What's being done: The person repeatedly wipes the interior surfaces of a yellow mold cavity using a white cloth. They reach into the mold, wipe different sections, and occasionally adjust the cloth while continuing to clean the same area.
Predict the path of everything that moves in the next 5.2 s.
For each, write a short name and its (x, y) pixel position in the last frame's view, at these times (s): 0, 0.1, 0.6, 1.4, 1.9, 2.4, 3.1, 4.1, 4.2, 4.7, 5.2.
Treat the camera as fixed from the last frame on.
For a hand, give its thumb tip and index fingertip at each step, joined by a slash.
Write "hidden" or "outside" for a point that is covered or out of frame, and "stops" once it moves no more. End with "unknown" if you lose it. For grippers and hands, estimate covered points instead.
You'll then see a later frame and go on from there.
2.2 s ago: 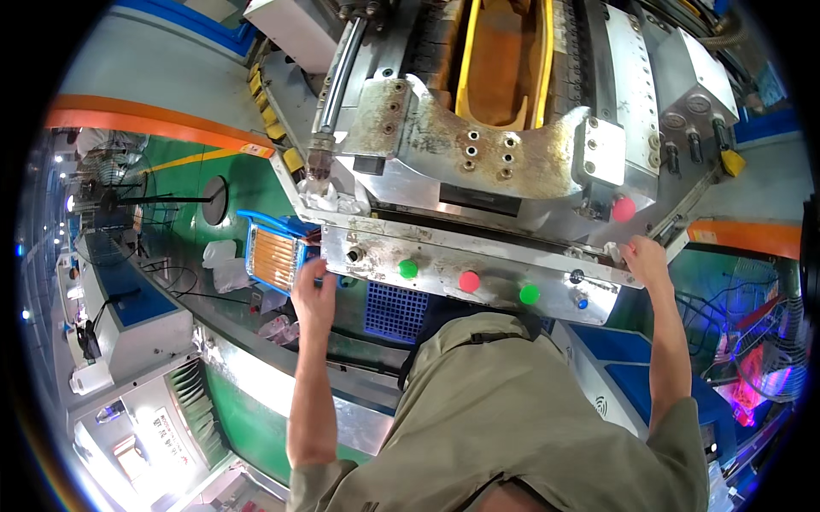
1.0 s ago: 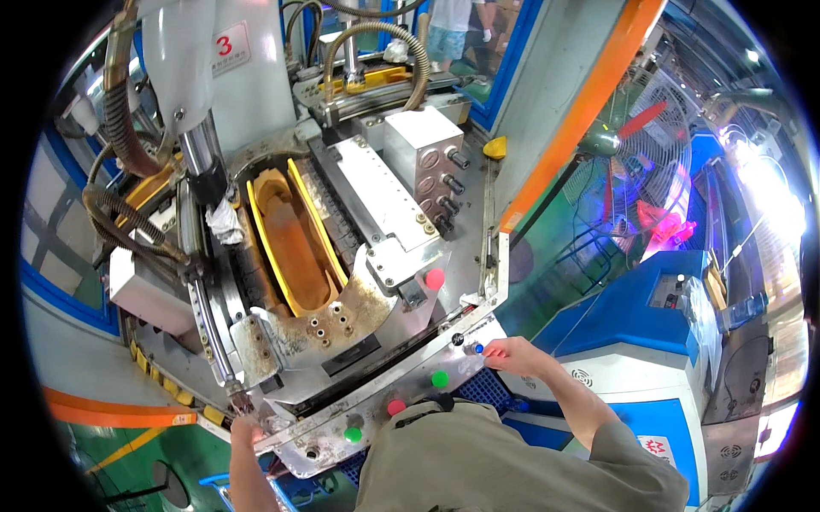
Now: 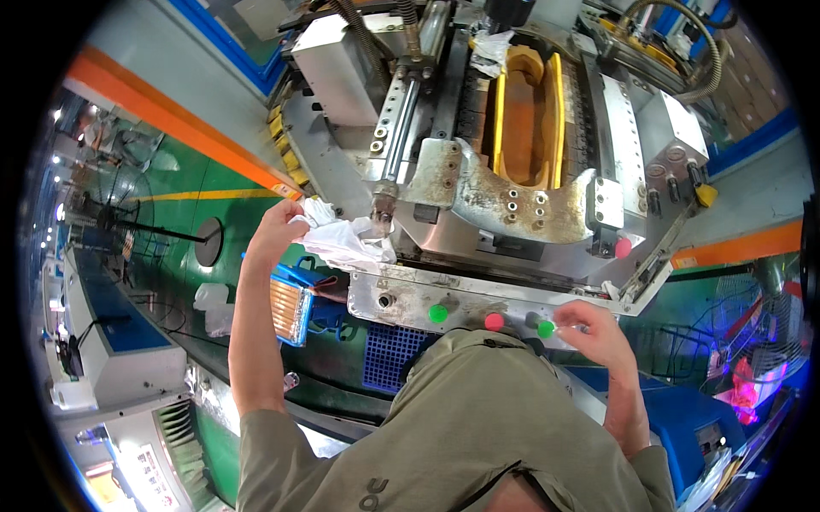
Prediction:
white wiping cloth: (336, 238) (331, 241) (423, 271) (543, 248) (544, 248) (537, 268) (569, 304) (544, 309) (543, 311) (565, 323) (580, 302)
left hand: (305, 227)/(303, 221) (303, 234)/(303, 225) (413, 292)/(405, 271) (501, 242)/(507, 217) (537, 290)/(534, 214) (539, 288)/(536, 233) (565, 351)/(598, 263) (550, 338)/(578, 295) (553, 344)/(576, 300) (561, 363)/(593, 315) (588, 298)/(601, 274)
right hand: (561, 333)/(558, 317) (528, 334)/(524, 314) (425, 302)/(416, 251) (583, 238)/(544, 225) (565, 246)/(549, 218) (553, 267)/(530, 238) (579, 284)/(572, 253) (571, 296)/(558, 264) (572, 300)/(558, 269) (587, 334)/(588, 290) (611, 303)/(596, 289)

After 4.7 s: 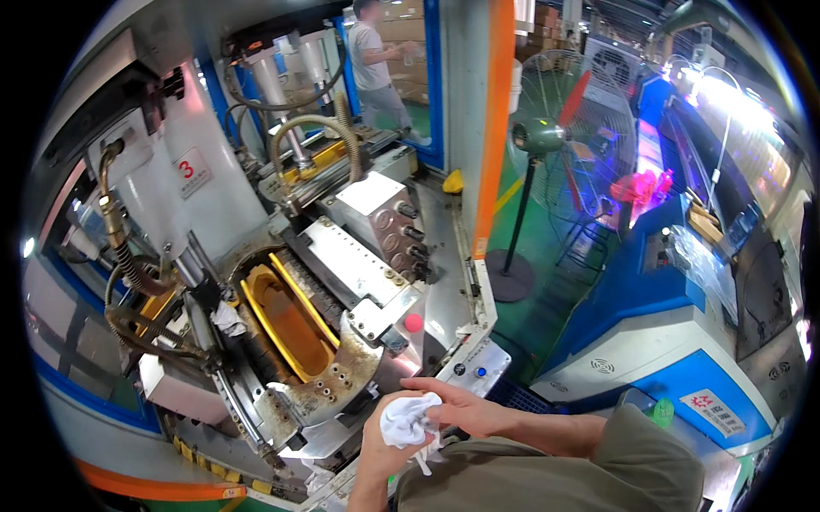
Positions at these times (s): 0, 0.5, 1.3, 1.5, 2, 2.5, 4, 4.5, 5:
white wiping cloth: (407, 421) (406, 398) (363, 395) (370, 401) (368, 403) (356, 399) (364, 403) (373, 376) (258, 244)
left hand: (438, 437)/(417, 396) (400, 395)/(400, 369) (388, 414)/(347, 384) (355, 408)/(352, 392) (341, 416)/(350, 397) (354, 413)/(344, 389) (345, 426)/(322, 400) (357, 404)/(334, 383) (373, 383)/(345, 360)
right hand: (426, 410)/(405, 385) (422, 375)/(410, 378) (382, 383)/(373, 380) (379, 370)/(368, 370) (376, 345)/(357, 356) (363, 388)/(353, 376) (386, 391)/(362, 383) (367, 370)/(357, 364) (261, 242)/(255, 235)

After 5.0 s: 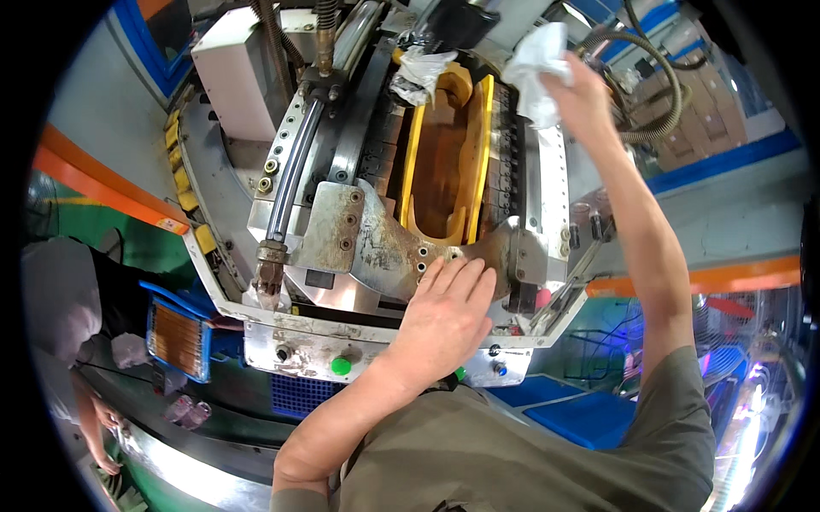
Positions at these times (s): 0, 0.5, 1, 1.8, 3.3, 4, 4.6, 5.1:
white wiping cloth: (537, 70) (479, 95) (475, 118) (478, 116) (463, 104) (420, 136) (443, 119) (428, 152)
left hand: (480, 319)/(491, 274) (516, 269)/(493, 221) (514, 269)/(490, 227) (521, 275)/(493, 233) (502, 295)/(494, 238) (428, 367)/(432, 307) (390, 400)/(374, 336) (422, 270)/(410, 210)
right hand: (544, 74)/(544, 61) (471, 124)/(475, 124) (473, 157)/(471, 157) (473, 140)/(476, 140) (468, 90)/(470, 89) (422, 108)/(419, 101) (440, 89)/(444, 90) (424, 129)/(418, 125)

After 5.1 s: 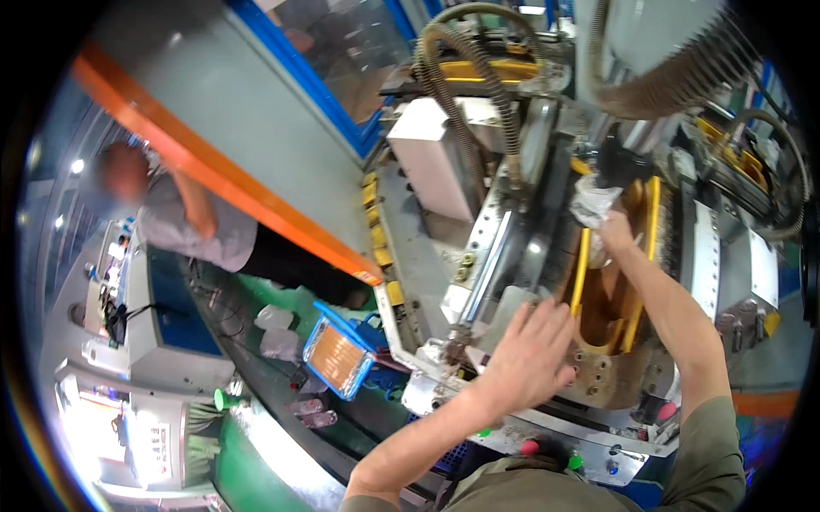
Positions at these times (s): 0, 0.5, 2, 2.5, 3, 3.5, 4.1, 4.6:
white wiping cloth: (598, 250) (596, 282) (580, 286) (582, 310) (588, 338) (612, 286) (625, 272) (634, 260)
left hand: (568, 369)/(570, 317) (576, 326)/(564, 288) (562, 328)/(566, 291) (562, 326)/(568, 291) (583, 382)/(586, 344) stops
right hand: (596, 227)/(591, 222) (587, 265)/(584, 261) (584, 253)/(581, 250) (582, 282)/(578, 279) (599, 325)/(597, 326) (608, 282)/(602, 279) (620, 258)/(614, 255) (633, 239)/(627, 236)

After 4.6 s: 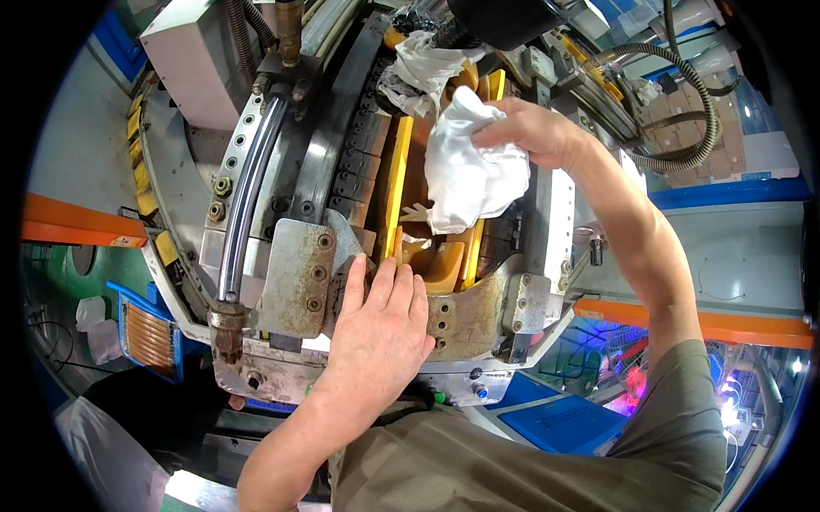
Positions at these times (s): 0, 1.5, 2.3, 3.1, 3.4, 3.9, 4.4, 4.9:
white wiping cloth: (471, 164) (445, 177) (406, 181) (412, 216) (399, 194) (418, 191) (424, 214) (411, 205)
left hand: (422, 338)/(416, 282) (404, 339)/(410, 280) (398, 345)/(406, 279) (416, 335)/(393, 297) (420, 325)/(391, 281) (425, 319)/(398, 283) (430, 300)/(402, 271) (415, 306)/(382, 279)
right hand: (472, 137)/(461, 133) (444, 152)/(435, 147) (405, 168)/(393, 164) (400, 209)/(391, 197) (404, 219)/(394, 214) (436, 183)/(422, 173) (433, 245)/(422, 237) (435, 214)/(421, 208)

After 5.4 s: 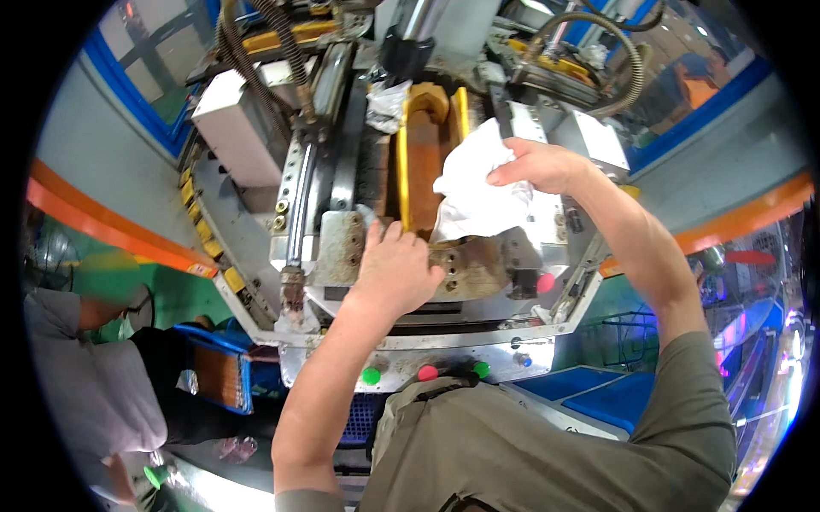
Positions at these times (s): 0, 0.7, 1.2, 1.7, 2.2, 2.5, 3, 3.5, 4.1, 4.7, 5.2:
white wiping cloth: (480, 187) (564, 256) (590, 315) (614, 393) (604, 389) (606, 359) (609, 352) (622, 336) (612, 324) (640, 285) (628, 215)
left hand: (435, 266)/(414, 247) (443, 353)/(465, 314) (443, 380)/(460, 353) (463, 378)/(485, 361) (484, 383)/(507, 365) (488, 376)/(501, 363) (504, 377)/(517, 356) (547, 388)/(559, 365) (542, 387)/(558, 363) (541, 323)/(553, 294) (504, 287)/(504, 256)
right hand: (495, 186)/(478, 173) (599, 258)/(586, 226) (621, 322)/(617, 292) (641, 396)/(639, 384) (630, 391)/(626, 379) (632, 363)/(628, 351) (633, 353)/(630, 339) (638, 334)/(633, 320) (631, 324)/(625, 307) (659, 285)/(653, 268) (645, 209)/(636, 192)

